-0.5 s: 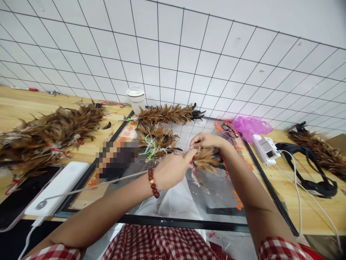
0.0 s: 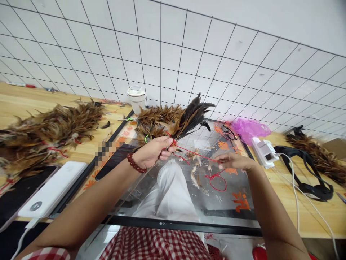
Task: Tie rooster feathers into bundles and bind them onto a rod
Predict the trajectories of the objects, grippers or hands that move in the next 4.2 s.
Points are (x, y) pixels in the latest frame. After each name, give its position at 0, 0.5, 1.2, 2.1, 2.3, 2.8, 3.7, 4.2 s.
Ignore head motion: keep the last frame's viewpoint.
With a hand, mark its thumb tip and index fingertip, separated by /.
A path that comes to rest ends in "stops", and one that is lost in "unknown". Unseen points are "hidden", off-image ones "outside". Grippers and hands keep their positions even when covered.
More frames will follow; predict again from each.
rod with black and brown feathers: (178, 131) (168, 121) (140, 118) (169, 128) (169, 126) (172, 127) (157, 118) (181, 154)
red binding string: (208, 162) (181, 153) (170, 167) (180, 160) (180, 161) (176, 160) (191, 149) (198, 161)
left hand: (177, 140)/(174, 146) (163, 131)/(165, 135) (141, 129)/(142, 132) (171, 139)/(167, 142) (170, 139)/(166, 141) (168, 131)/(170, 142) (157, 129)/(153, 134) (179, 158)/(173, 158)
right hand: (218, 166)/(214, 164) (178, 144)/(176, 151) (167, 152)/(165, 153) (173, 140)/(175, 132) (170, 144)/(170, 140) (174, 133)/(177, 137) (188, 148)/(186, 151) (176, 128)/(172, 129)

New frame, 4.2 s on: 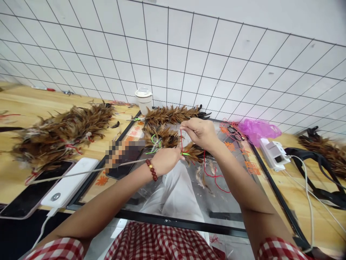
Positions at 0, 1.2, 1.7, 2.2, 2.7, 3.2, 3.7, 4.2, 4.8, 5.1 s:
rod with black and brown feathers: (187, 153) (154, 101) (166, 117) (181, 127) (177, 125) (179, 123) (183, 138) (195, 161) (178, 131) (185, 129)
red binding string: (204, 160) (191, 160) (190, 166) (191, 165) (189, 164) (189, 163) (195, 165) (195, 159) (202, 160) (193, 165)
left hand: (184, 157)/(179, 158) (146, 115)/(150, 123) (163, 126)/(166, 131) (178, 134)/(177, 141) (176, 135)/(174, 140) (178, 133)/(175, 138) (179, 148)/(178, 150) (186, 166)/(187, 160) (172, 139)/(163, 146) (181, 136)/(175, 146)
right hand: (182, 128)/(179, 129) (207, 152)/(204, 151) (185, 144)/(183, 145) (184, 135)/(178, 136) (188, 132)/(188, 125) (185, 142)/(182, 146) (188, 142)/(186, 143) (185, 150)/(186, 151) (220, 161)/(219, 160) (183, 153)/(179, 143)

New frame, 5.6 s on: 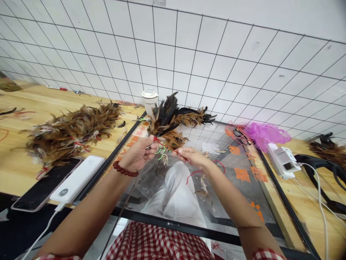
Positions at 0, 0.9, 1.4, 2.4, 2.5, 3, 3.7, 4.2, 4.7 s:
rod with black and brown feathers: (159, 126) (172, 131) (183, 132) (178, 127) (176, 128) (186, 156) (163, 120) (160, 125) (170, 130)
red binding string: (194, 168) (194, 168) (194, 166) (198, 166) (194, 165) (200, 171) (197, 163) (186, 163) (195, 172)
left hand: (156, 136)/(152, 143) (168, 138)/(166, 142) (180, 140)/(180, 146) (176, 138)/(173, 140) (173, 140)/(170, 142) (183, 163)/(182, 160) (160, 130)/(153, 138) (158, 135)/(154, 140) (166, 139)/(165, 143)
right hand: (176, 151)/(174, 157) (188, 150)/(185, 150) (183, 143)/(180, 144) (181, 149)/(179, 152) (186, 149)/(183, 155) (183, 146)/(181, 149) (202, 164)/(204, 169) (177, 147)/(174, 145) (184, 150)/(177, 151)

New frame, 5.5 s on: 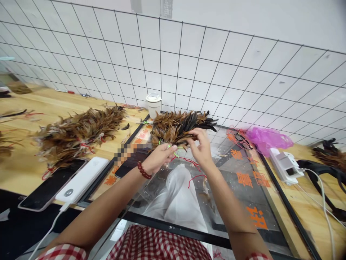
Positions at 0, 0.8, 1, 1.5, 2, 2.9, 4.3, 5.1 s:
rod with black and brown feathers: (177, 136) (185, 143) (192, 161) (186, 167) (154, 119) (175, 130) (175, 133) (176, 153)
red binding string: (192, 166) (196, 172) (199, 174) (195, 169) (192, 160) (191, 164) (181, 150) (210, 172)
left hand: (180, 146)/(173, 152) (179, 154)/(176, 156) (185, 166)/(183, 166) (176, 170)/(177, 168) (151, 134)/(143, 143) (174, 140)/(171, 144) (170, 148)/(171, 147) (167, 161)/(167, 156)
right hand: (189, 138)/(187, 133) (192, 156)/(186, 155) (189, 149)/(183, 151) (194, 157)/(193, 159) (196, 157)/(193, 158) (181, 142)/(174, 144) (182, 152)/(178, 152) (189, 158)/(192, 160)

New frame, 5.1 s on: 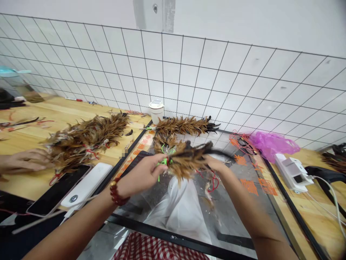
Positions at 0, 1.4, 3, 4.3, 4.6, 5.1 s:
rod with black and brown feathers: (178, 160) (171, 137) hidden (172, 168) (163, 154) (162, 174)
red binding string: (213, 179) (192, 171) hidden (207, 178) (195, 183) (180, 198)
left hand: (169, 168)/(169, 163) (172, 151)/(171, 150) unknown
right hand: (192, 164)/(194, 166) (176, 148)/(170, 151) (170, 146)/(177, 153) (193, 164)/(195, 166) (202, 185)/(203, 185) (173, 200)/(175, 199)

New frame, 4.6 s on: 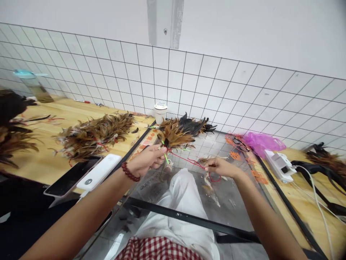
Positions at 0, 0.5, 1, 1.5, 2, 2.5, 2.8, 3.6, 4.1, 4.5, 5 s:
rod with black and brown feathers: (172, 137) (171, 153) (150, 156) (139, 144) (153, 139) (170, 139) (171, 139) (176, 140) (172, 137) (164, 137) (174, 158)
red binding string: (197, 163) (185, 175) (170, 188) (168, 184) (177, 182) (177, 180) (180, 180) (185, 177) (196, 168) (184, 173) (200, 176)
brown feather tuft with green tie: (171, 142) (171, 142) (171, 142) (168, 140) (175, 143) (173, 144) (176, 145) (178, 145) (174, 138) (165, 137) (177, 157)
left hand: (171, 149)/(161, 154) (169, 167)/(163, 173) (147, 170)/(145, 173) (139, 158)/(138, 160) (153, 148)/(155, 150) (171, 148)/(172, 151) (171, 147)/(171, 151) (177, 150)/(175, 152) (178, 148)/(171, 151) (167, 148)/(160, 150) (171, 164)/(169, 165)
right hand: (203, 167)/(204, 170) (180, 176)/(180, 179) (172, 192)/(170, 193) (167, 152)/(167, 150) (179, 147)/(180, 150) (173, 148)/(174, 146) (175, 148)/(176, 153) (179, 150)/(181, 150) (173, 158)/(170, 157) (182, 154)/(182, 156) (178, 155)/(176, 156)

